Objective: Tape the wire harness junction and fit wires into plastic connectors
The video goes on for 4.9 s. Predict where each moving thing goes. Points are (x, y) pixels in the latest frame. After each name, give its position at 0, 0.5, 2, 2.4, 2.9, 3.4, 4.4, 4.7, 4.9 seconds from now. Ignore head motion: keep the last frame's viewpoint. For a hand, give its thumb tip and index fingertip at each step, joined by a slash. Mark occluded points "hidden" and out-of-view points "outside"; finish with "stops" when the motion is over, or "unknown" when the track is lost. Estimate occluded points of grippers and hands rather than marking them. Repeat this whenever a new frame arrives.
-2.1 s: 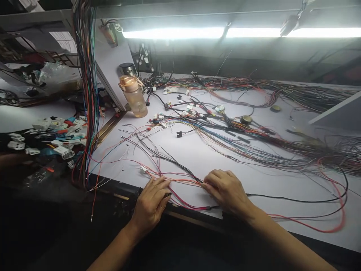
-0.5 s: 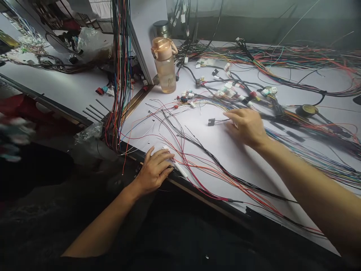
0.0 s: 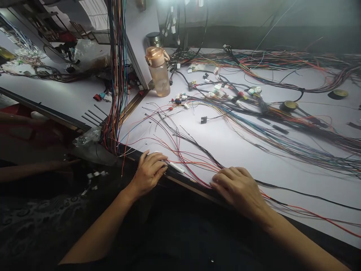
black connector with short red wire: hidden hidden (155, 155) (170, 161) (170, 161) (170, 161) (174, 162) (180, 159) (190, 155)
thin black wire bundle: (212, 158) (212, 158) (212, 158) (212, 158) (212, 158) (209, 154) (213, 153) (211, 155) (205, 163)
left hand: (166, 168)/(168, 167) (167, 168)/(169, 166) (151, 154)/(158, 153) (167, 160)/(171, 157) (168, 160)/(171, 158) (168, 160)/(171, 159) (174, 160)/(175, 160) (179, 157)/(182, 157) (188, 152)/(191, 153)
right hand: (216, 182)/(217, 182) (248, 195)/(248, 181) (204, 176)/(206, 178) (200, 170)/(203, 175) (200, 172)/(203, 176) (213, 160)/(215, 159) (217, 153)/(217, 154) (216, 157)/(215, 159) (208, 168)/(208, 169)

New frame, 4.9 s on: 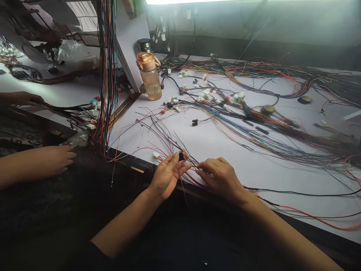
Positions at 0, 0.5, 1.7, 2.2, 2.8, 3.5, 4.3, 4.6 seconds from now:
black connector with short red wire: (182, 157) (183, 157) (181, 153) (185, 152) (194, 153) (193, 150) (190, 138) (186, 139)
thin black wire bundle: (196, 164) (193, 160) (221, 168) (210, 163) (214, 162) (232, 156) (222, 157) (225, 162)
taped multicolour wire harness: (247, 111) (247, 111) (247, 111) (247, 111) (247, 111) (247, 111) (247, 111) (256, 115)
left hand: (180, 154)/(182, 155) (182, 156)/(186, 155) (182, 151)/(184, 151) (186, 150)/(188, 150) (195, 151)/(199, 150) (193, 148)/(196, 148) (188, 140)/(192, 137) (184, 139)/(189, 137)
right hand: (199, 169)/(200, 169) (181, 148)/(183, 155) (230, 172)/(229, 173) (215, 165)/(211, 166) (220, 158)/(218, 159) (245, 133)/(237, 138) (231, 135)/(218, 139) (258, 118)/(255, 114)

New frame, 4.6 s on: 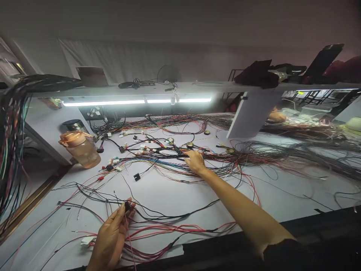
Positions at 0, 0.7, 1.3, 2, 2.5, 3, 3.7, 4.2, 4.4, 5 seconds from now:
black connector with short red wire: (127, 205) (128, 209) (129, 209) (128, 211) (124, 210) (125, 209) (125, 209) (128, 207) (125, 211) (116, 211)
thin black wire bundle: (161, 216) (161, 216) (161, 216) (153, 221) (155, 219) (162, 219) (162, 219) (162, 219) (162, 219) (161, 205)
taped multicolour wire harness: (185, 154) (185, 149) (183, 150) (176, 152) (176, 152) (181, 153) (183, 147) (182, 149) (176, 152) (176, 152)
left hand: (125, 207)/(130, 201) (126, 208)/(128, 204) (127, 208)/(128, 203) (128, 208)/(130, 202) (121, 209)/(124, 205) (122, 208)/(125, 203) (122, 208)/(125, 204) (124, 206)/(127, 204) (123, 208)/(127, 205) (113, 206)/(120, 205)
right hand: (184, 158)/(182, 155) (185, 153)/(182, 147) (185, 152)/(182, 148) (125, 201)/(129, 201) (134, 182)/(136, 185) (180, 156)/(182, 152) (181, 149)/(182, 146) (179, 152)/(181, 146) (151, 170)/(152, 170) (131, 173)/(137, 176)

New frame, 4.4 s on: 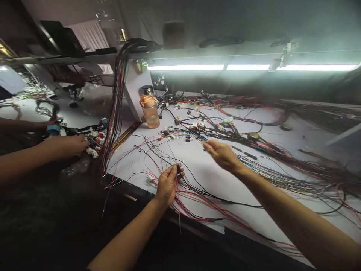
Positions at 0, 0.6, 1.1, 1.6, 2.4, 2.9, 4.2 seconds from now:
black connector with short red wire: (178, 169) (172, 166) (171, 163) (154, 154) (132, 172) (134, 174) (143, 177)
thin black wire bundle: (204, 190) (207, 179) (206, 181) (203, 179) (191, 182) (192, 182) (193, 176)
left hand: (178, 166)/(179, 165) (171, 160)/(174, 162) (170, 162)/(174, 160) (151, 152)/(154, 150) (129, 171)/(133, 168) (131, 172)/(136, 169) (139, 176)/(143, 173)
right hand: (205, 144)/(204, 145) (190, 140)/(192, 145) (190, 140)/(191, 145) (188, 144)/(187, 147) (149, 170)/(150, 173) (147, 180)/(149, 183) (152, 182)/(152, 185)

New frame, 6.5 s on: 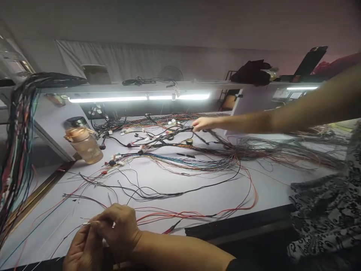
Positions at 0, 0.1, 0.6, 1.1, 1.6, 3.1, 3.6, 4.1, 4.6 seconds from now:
thin black wire bundle: (149, 196) (150, 198) (152, 197) (146, 206) (144, 203) stops
left hand: (105, 224)/(99, 218) (102, 226)/(99, 216) (103, 223)/(97, 214) (85, 230)/(87, 221) (75, 233)/(85, 227) (85, 233)/(87, 225) (87, 234)/(90, 225) (82, 236)/(85, 227) (84, 234)/(85, 225)
right hand: (90, 228)/(91, 225) (90, 229)/(90, 224) (96, 222)/(98, 221) (104, 221)/(104, 222) (102, 226)/(104, 227) (100, 229)/(102, 228) (102, 227)/(103, 230) (100, 229)/(100, 228) (102, 227)/(102, 227)

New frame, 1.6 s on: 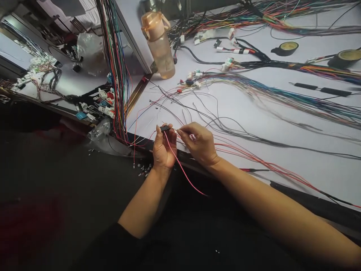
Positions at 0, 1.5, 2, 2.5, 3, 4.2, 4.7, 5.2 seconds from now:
black connector with short red wire: (165, 129) (170, 130) (173, 131) (168, 130) (170, 129) (192, 77) (186, 69) (169, 83)
thin black wire bundle: (226, 129) (227, 127) (226, 127) (226, 128) (228, 126) (263, 131) (241, 130) (243, 133)
red wire bundle with white connector: (228, 153) (228, 153) (228, 153) (228, 153) (228, 153) (228, 153) (221, 150) (220, 149)
left hand: (158, 127)/(165, 126) (167, 131)/(167, 125) (169, 132)/(169, 126) (165, 132)/(165, 125) (166, 131)/(166, 124) (171, 137)/(171, 133) (166, 105)/(160, 97) (170, 94)/(162, 76)
right hand: (179, 131)/(179, 133) (177, 133)/(178, 133) (179, 132)/(179, 135) (177, 133)/(177, 132) (179, 132)/(178, 132) (196, 96)/(192, 103) (190, 91)/(189, 101) (175, 102)/(178, 117)

